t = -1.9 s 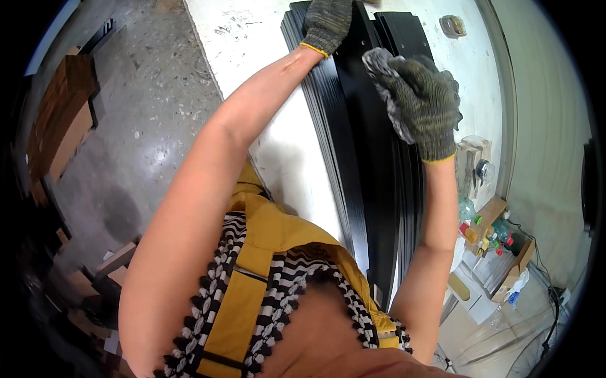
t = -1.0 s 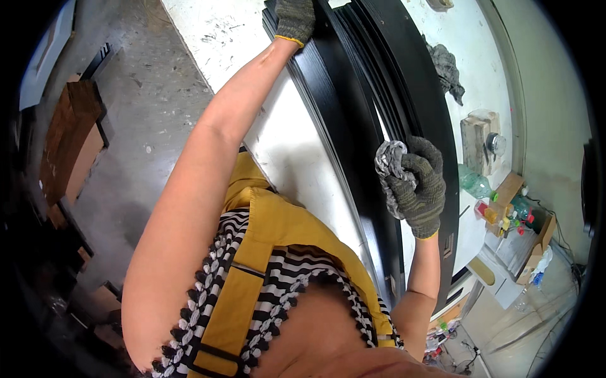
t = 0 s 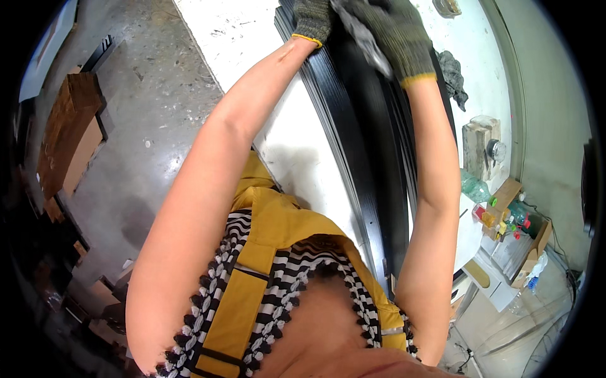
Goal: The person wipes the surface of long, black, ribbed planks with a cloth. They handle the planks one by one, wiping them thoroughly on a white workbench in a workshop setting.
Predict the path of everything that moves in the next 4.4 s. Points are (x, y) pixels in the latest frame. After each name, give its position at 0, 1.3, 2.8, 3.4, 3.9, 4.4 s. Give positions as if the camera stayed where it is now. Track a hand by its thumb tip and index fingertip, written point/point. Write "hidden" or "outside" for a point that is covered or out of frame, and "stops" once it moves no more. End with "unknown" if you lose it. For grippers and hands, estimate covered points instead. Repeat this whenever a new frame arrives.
crumpled grey wiping cloth: (365, 40) (366, 33) (389, 125) (414, 250) (400, 238) (395, 154)
long black plank with rectangular cutout: (383, 156) (386, 152) (371, 155) (362, 170) (368, 169) (368, 157)
left hand: outside (317, 2)/outside outside outside outside outside
right hand: (362, 16)/outside outside (388, 118)/(391, 99) (424, 251)/(431, 245) (402, 245)/(415, 239) (397, 160)/(403, 152)

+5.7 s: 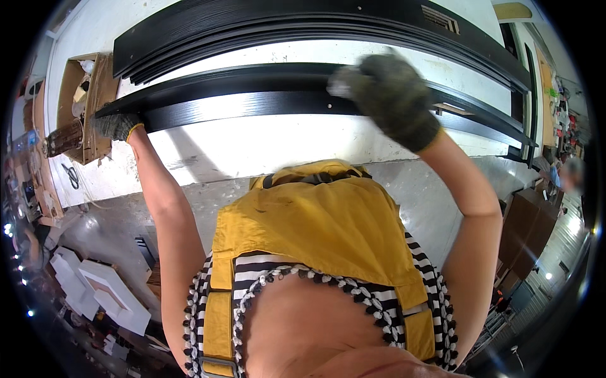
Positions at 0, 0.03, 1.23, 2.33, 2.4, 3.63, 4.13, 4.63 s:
crumpled grey wiping cloth: (343, 83) (365, 86) (476, 127) (382, 84) (405, 86) (447, 114) (447, 113) (448, 104)
long black plank with rectangular cutout: (312, 77) (311, 77) (294, 75) (272, 72) (278, 72) (304, 77) (313, 79) (397, 96)
left hand: (114, 99)/(110, 104) (112, 102)/(108, 106) (96, 106)/(105, 102) (97, 103)/(106, 101) (96, 105)/(106, 103) (114, 93)/(115, 98) (107, 100)/(114, 78) (382, 102)/(396, 77)
right hand: (344, 84)/(347, 77) (369, 88)/(373, 84) (472, 121)/(478, 108) (371, 80)/(378, 66) (405, 89)/(412, 79) (452, 100)/(456, 87) (439, 103)/(451, 91) (463, 99)/(469, 91)

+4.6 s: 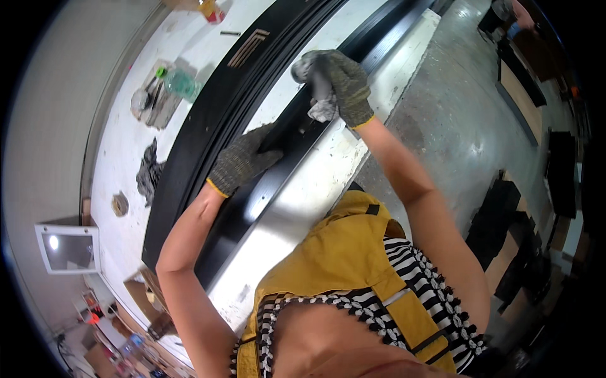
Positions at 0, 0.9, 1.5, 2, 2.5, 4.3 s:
crumpled grey wiping cloth: (317, 87) (335, 134) (285, 98) (280, 72) (302, 77) (298, 122)
long black plank with rectangular cutout: (282, 140) (255, 154) (208, 120) (212, 102) (202, 123) (202, 123)
left hand: (280, 155)/(273, 126) (245, 158)/(245, 142) (194, 114)/(197, 110) (202, 86)/(199, 84) (233, 115)/(216, 70) (253, 234)/(212, 201)
right hand: (317, 69)/(314, 56) (328, 109)/(307, 105) (264, 83)/(259, 78) (265, 39)/(261, 55) (298, 66)/(278, 56) (288, 115)/(283, 98)

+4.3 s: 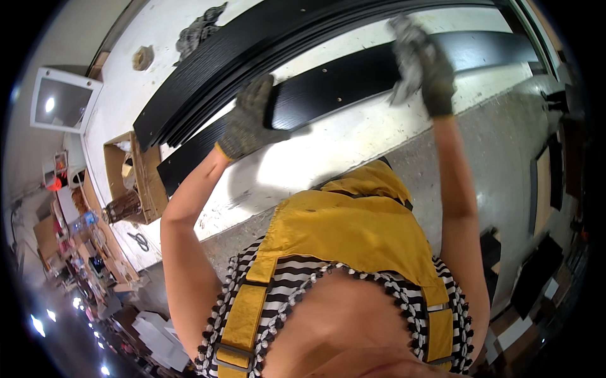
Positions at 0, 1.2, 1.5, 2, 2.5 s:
crumpled grey wiping cloth: (408, 59) (283, 131) (386, 126) (386, 132) (398, 142)
left hand: (292, 136)/(270, 78) (275, 132)/(259, 80) (270, 129)/(255, 79) (262, 144)/(243, 97) (332, 173)/(314, 156)
right hand: (406, 47)/(406, 32) (296, 148)/(289, 138) (381, 132)/(386, 118) (389, 137)/(387, 121) (422, 140)/(414, 119)

